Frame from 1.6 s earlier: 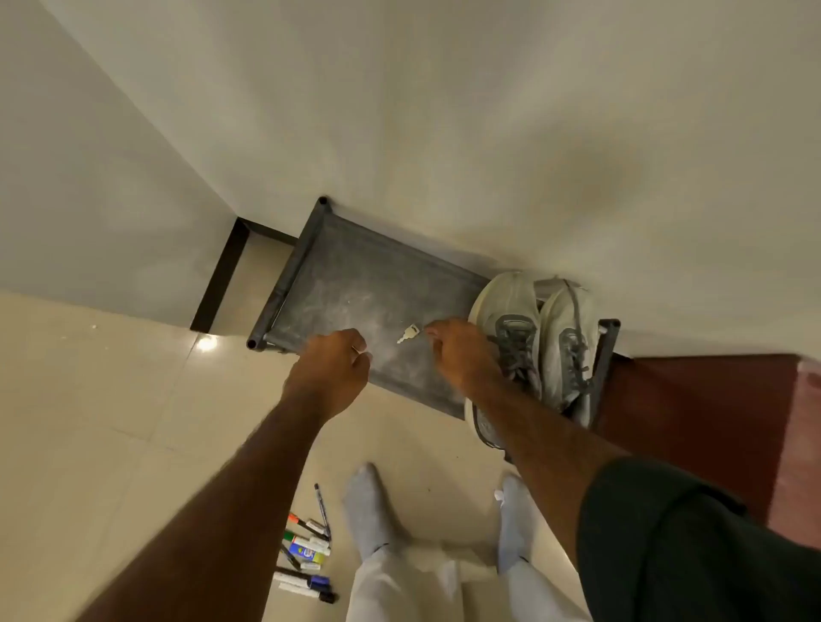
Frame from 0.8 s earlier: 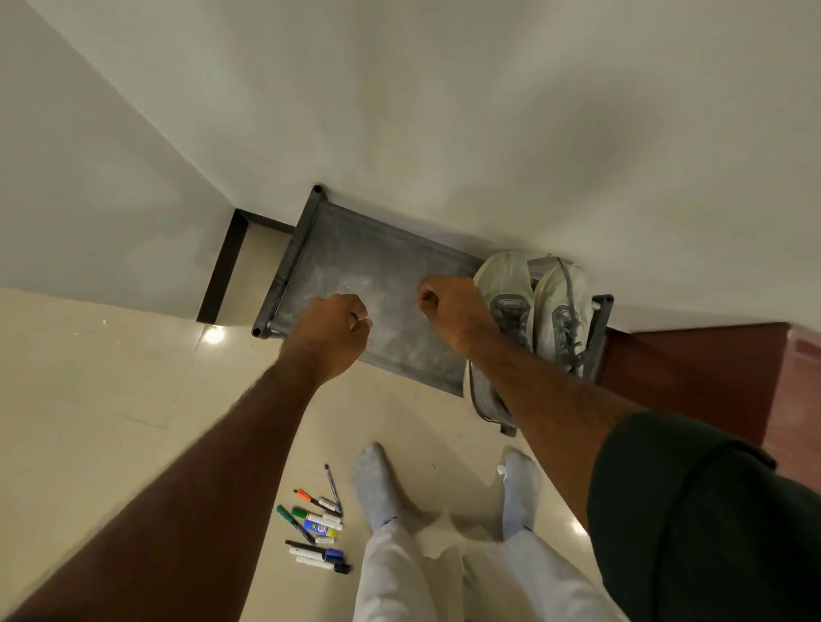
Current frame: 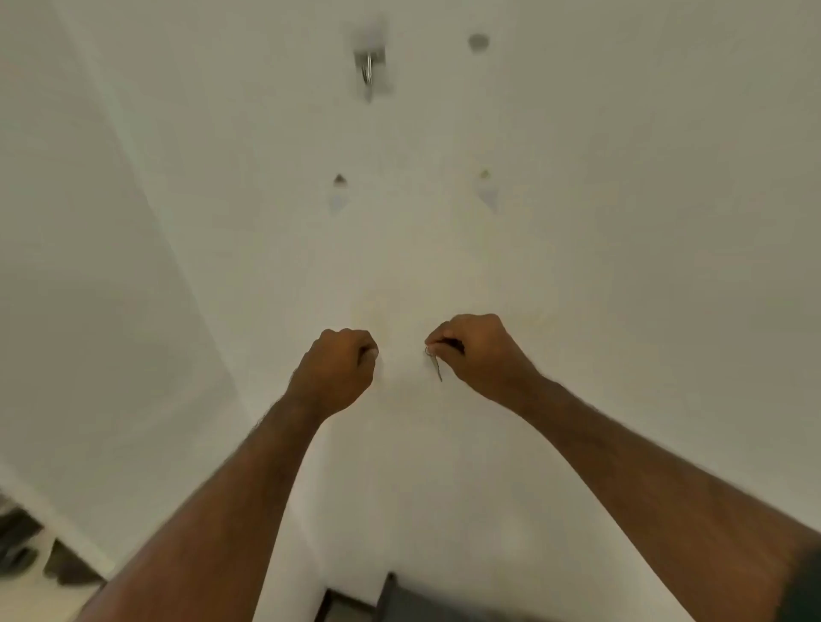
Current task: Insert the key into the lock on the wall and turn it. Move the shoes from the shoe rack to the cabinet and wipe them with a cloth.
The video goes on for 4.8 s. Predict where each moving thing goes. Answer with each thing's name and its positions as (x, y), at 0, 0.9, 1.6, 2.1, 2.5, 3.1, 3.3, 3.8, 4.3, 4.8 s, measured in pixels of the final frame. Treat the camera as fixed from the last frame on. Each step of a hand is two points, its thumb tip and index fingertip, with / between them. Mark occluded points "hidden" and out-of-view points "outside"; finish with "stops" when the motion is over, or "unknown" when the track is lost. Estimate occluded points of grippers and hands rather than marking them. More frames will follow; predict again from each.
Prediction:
small silver key: (436, 364) (368, 98) (369, 113) (369, 113) hidden hidden hidden hidden hidden hidden
left hand: (363, 351)/(372, 364) (313, 155)/(319, 167) (339, 174)/(344, 183) (483, 392)/(477, 406) outside outside outside outside outside outside
right hand: (437, 345)/(430, 349) (380, 47)/(371, 58) (396, 90)/(387, 96) (567, 380)/(557, 386) outside outside outside outside outside outside

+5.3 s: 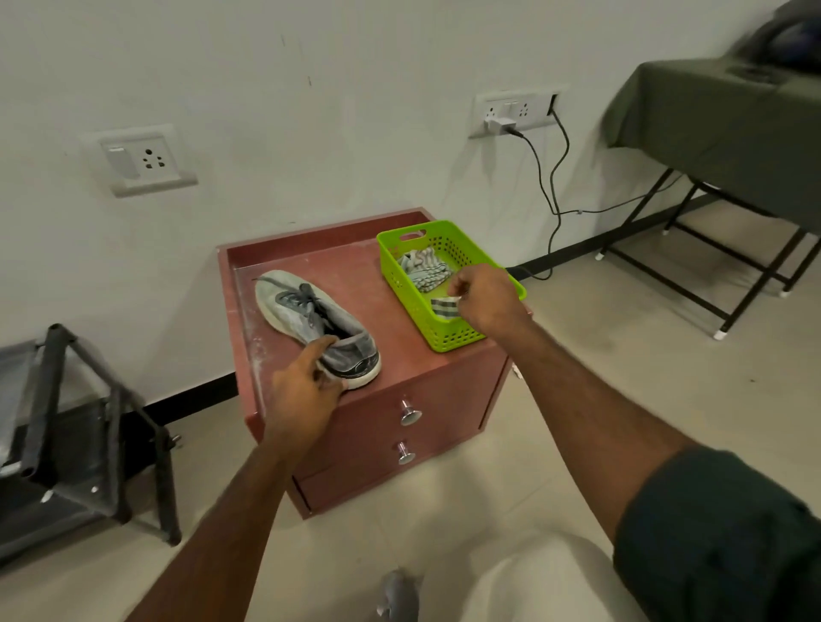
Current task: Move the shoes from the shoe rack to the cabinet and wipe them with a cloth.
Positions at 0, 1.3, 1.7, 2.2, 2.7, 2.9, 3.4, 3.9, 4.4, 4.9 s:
grey sneaker: (318, 327) (313, 338) (311, 337) (328, 336) (327, 339) (329, 338) (303, 337) (296, 344) (303, 344) (306, 345)
grey and white checked cloth: (448, 305) (391, 315) (328, 370) (333, 384) (349, 382) (336, 373) (316, 391) (352, 410) (328, 446) (371, 373)
left hand: (343, 385)/(338, 336) (337, 375)/(327, 369) (304, 367)/(302, 394) (309, 355)/(306, 389) (325, 351)/(317, 376) (320, 352)/(310, 379) (306, 345)/(298, 383) (301, 347)/(297, 380) (307, 348)/(291, 384) (308, 362)/(308, 382)
right hand: (467, 303)/(449, 296) (396, 320)/(395, 306) (345, 380)/(317, 353) (356, 407)/(328, 373) (361, 390)/(340, 350) (367, 401)/(342, 348) (357, 413)/(324, 360) (379, 428)/(374, 374) (367, 451)/(348, 414) (383, 376)/(378, 346)

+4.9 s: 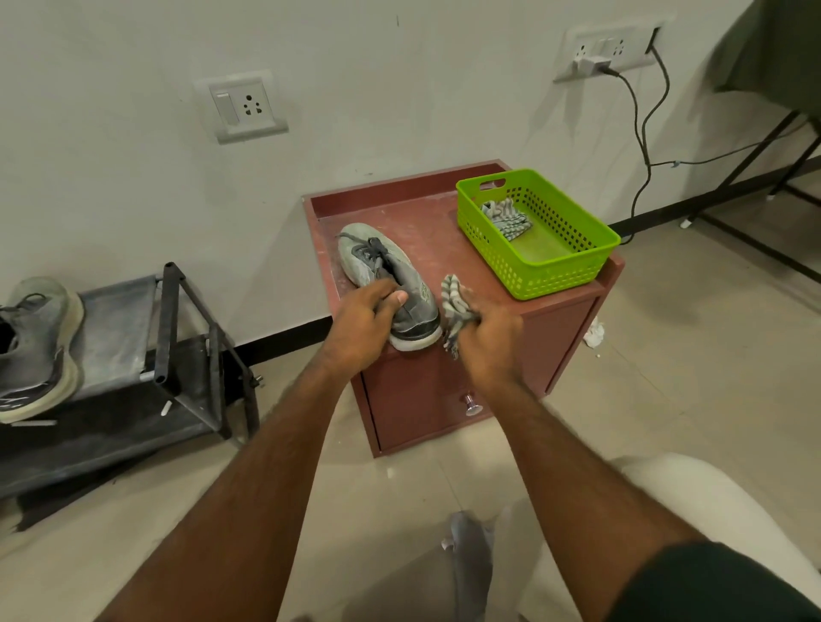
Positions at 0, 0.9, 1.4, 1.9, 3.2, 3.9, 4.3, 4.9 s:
grey sneaker: (390, 285) (377, 275) (391, 282) (383, 280) (393, 279) (406, 280) (419, 286) (425, 284)
grey and white checked cloth: (455, 312) (400, 306) (416, 306) (438, 300) (415, 304) (388, 327) (403, 319) (427, 305)
left hand: (400, 293)/(399, 312) (371, 300)/(369, 303) (370, 301)/(368, 303) (365, 292)/(360, 300) (355, 300)/(361, 302) (355, 304)/(364, 302) (360, 305)/(373, 298) (390, 315)/(383, 308)
right hand: (468, 315)/(463, 286) (420, 317)/(399, 291) (431, 306)/(413, 282) (450, 293)/(443, 285) (437, 313)/(413, 288) (425, 324)/(389, 306) (437, 321)/(405, 301) (456, 306)/(426, 288)

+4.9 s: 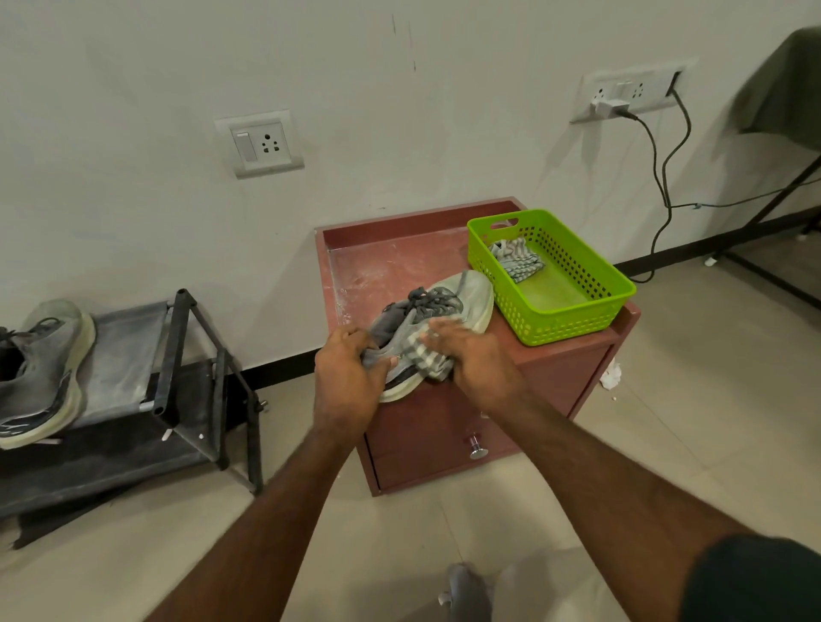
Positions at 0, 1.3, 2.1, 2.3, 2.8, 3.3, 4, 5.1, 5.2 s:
grey sneaker: (427, 330) (428, 334) (426, 333) (421, 336) (421, 335) (419, 335) (418, 334) (409, 321) (405, 318)
grey and white checked cloth: (430, 350) (414, 360) (412, 346) (442, 337) (459, 331) (457, 334) (429, 343) (428, 339) (399, 354)
left hand: (390, 360)/(383, 353) (384, 355)/(375, 332) (379, 351)/(375, 333) (383, 352)/(377, 333) (383, 350)/(374, 331) (382, 349)/(371, 329) (381, 350)/(373, 334) (366, 333)/(353, 327) (363, 333)/(351, 329)
right hand: (459, 352)/(430, 332) (432, 364)/(409, 344) (434, 357)/(413, 338) (450, 331)/(441, 323) (465, 328)/(459, 320) (471, 330)/(462, 316) (449, 343)/(436, 326) (443, 339)/(425, 319) (430, 345)/(409, 325)

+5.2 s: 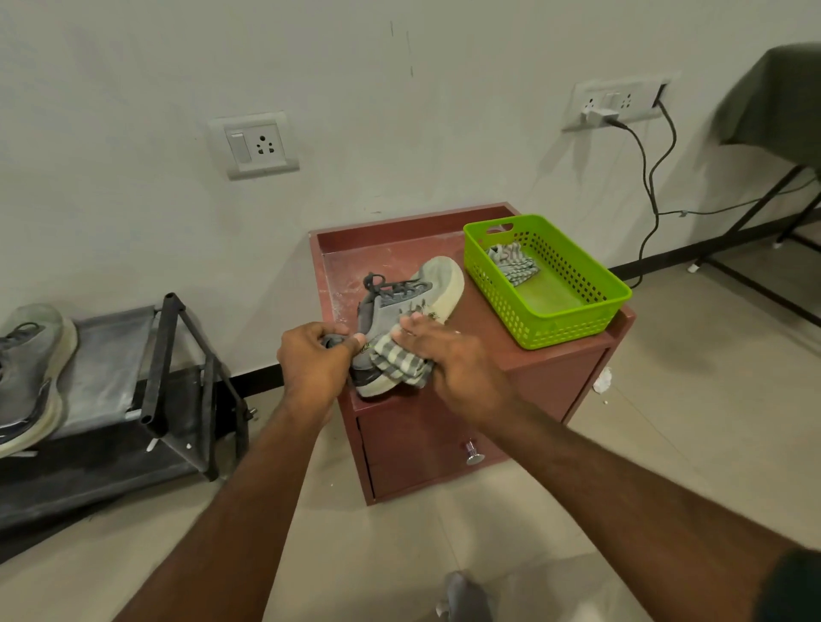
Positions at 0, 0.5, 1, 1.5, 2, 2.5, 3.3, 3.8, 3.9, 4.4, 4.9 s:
grey sneaker: (405, 322) (399, 324) (407, 334) (417, 344) stops
grey and white checked cloth: (400, 358) (417, 342) (457, 322) (451, 332) (451, 330) (439, 341) (464, 328) (440, 340) (432, 353) (463, 341) (456, 332)
left hand: (363, 337)/(350, 332) (363, 344)/(352, 336) (368, 350)/(358, 340) (387, 359)/(381, 348) (387, 360)/(380, 348) (385, 359)/(377, 344) (382, 354)/(372, 335) (386, 358)/(373, 342) stops
right hand: (432, 348)/(410, 329) (429, 346)/(414, 321) (474, 328)/(459, 308) (468, 332)/(455, 312) (456, 335)/(444, 317) (455, 348)/(436, 324) (483, 333)/(472, 317) (454, 351)/(438, 325) (446, 357)/(427, 331) (469, 343)/(463, 330) (470, 332)/(465, 317)

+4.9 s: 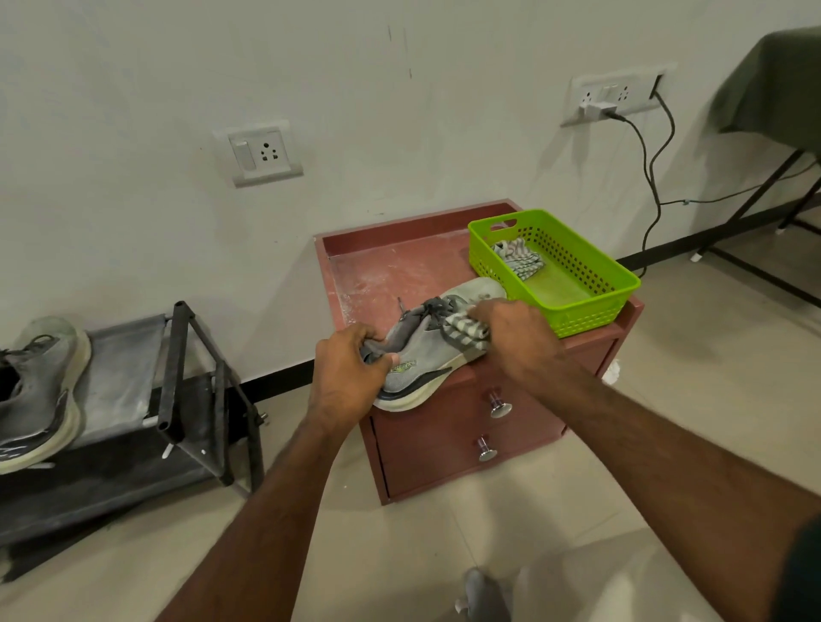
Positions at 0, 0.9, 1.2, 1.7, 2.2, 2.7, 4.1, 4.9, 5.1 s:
grey sneaker: (434, 342) (428, 335) (432, 328) (433, 330) (412, 317) (418, 310) (430, 324) (428, 316) (426, 313)
grey and white checked cloth: (466, 328) (454, 324) (409, 348) (459, 391) (483, 330) (455, 316) (441, 345) (434, 329) (428, 332)
left hand: (399, 356)/(386, 342) (388, 378)/(394, 352) (393, 342)/(393, 363) (410, 331)/(409, 352) (425, 366)/(424, 319) (426, 356)/(417, 314) (382, 338)/(382, 317) stops
right hand: (480, 327)/(474, 313) (476, 335)/(455, 308) (440, 365)/(416, 320) (474, 377)/(447, 362) (484, 336)/(476, 316) (436, 335)/(443, 314) (482, 343)/(442, 314) (448, 348)/(416, 323) (459, 331)/(433, 308)

